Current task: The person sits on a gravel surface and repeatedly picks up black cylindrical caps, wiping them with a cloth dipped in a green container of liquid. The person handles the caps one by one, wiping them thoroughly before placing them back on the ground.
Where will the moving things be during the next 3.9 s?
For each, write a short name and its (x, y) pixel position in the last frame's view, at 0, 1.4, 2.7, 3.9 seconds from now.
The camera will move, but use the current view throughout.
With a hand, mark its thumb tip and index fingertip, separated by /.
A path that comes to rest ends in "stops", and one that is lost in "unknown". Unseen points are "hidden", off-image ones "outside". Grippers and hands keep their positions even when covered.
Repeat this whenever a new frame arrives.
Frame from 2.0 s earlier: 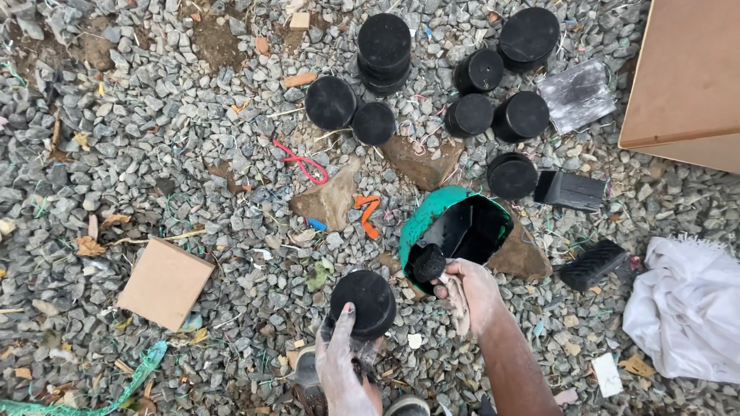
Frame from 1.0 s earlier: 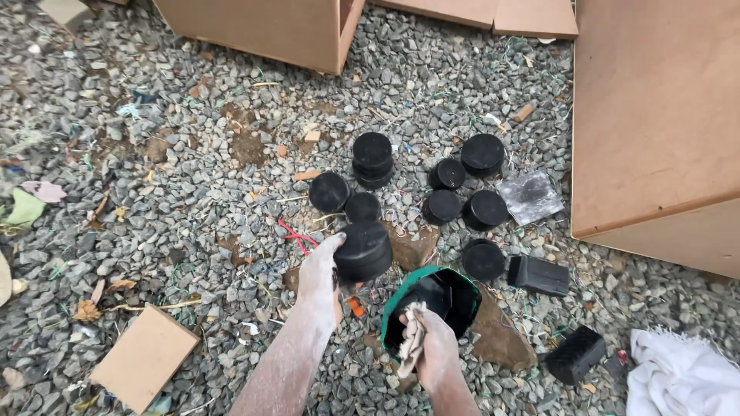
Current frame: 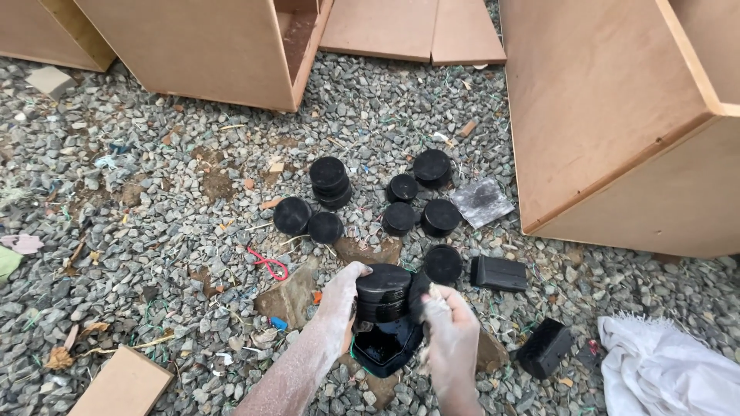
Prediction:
large black cylindrical cap: (383, 292) (389, 293) (373, 280) (378, 283)
black-stained wiping cloth: (427, 305) (431, 309) (413, 297) (429, 287)
left hand: (368, 269)/(372, 277) (387, 286)/(397, 284) (380, 268)/(380, 269) (385, 276)/(395, 281)
right hand: (430, 295)/(416, 299) (434, 310)/(429, 309) (412, 299)/(408, 302) (428, 286)/(420, 291)

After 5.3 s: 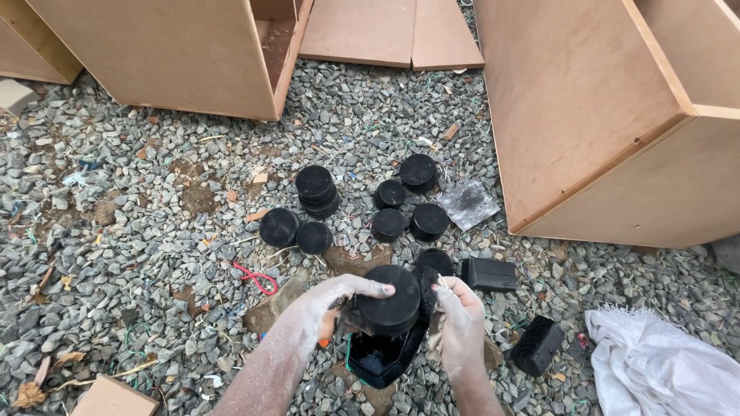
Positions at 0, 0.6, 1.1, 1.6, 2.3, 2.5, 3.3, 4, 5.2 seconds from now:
large black cylindrical cap: (387, 299) (390, 273) (394, 284) (330, 240) (354, 244) (359, 227) stops
black-stained wiping cloth: (434, 295) (441, 285) (440, 286) (406, 284) (396, 263) (399, 259) (392, 292) (382, 300) (376, 357)
small black cylindrical cap: (313, 237) (313, 237) (313, 237) (313, 237) (313, 237) (313, 237) (320, 240) (319, 256) (328, 272)
left hand: (390, 292)/(396, 293) (386, 262)/(385, 275) (392, 277)/(393, 283) (331, 244)/(307, 256) (355, 252)/(337, 267) (363, 233)/(357, 242) (323, 234)/(292, 258) (329, 266)/(303, 255) (328, 254)/(315, 261)
right hand: (438, 286)/(426, 290) (444, 291)/(438, 290) (444, 284)/(434, 292) (407, 286)/(404, 286) (400, 252)/(396, 256) (401, 251)/(397, 255) (391, 289)/(387, 296) (382, 298)/(383, 308) (382, 341)/(375, 337)

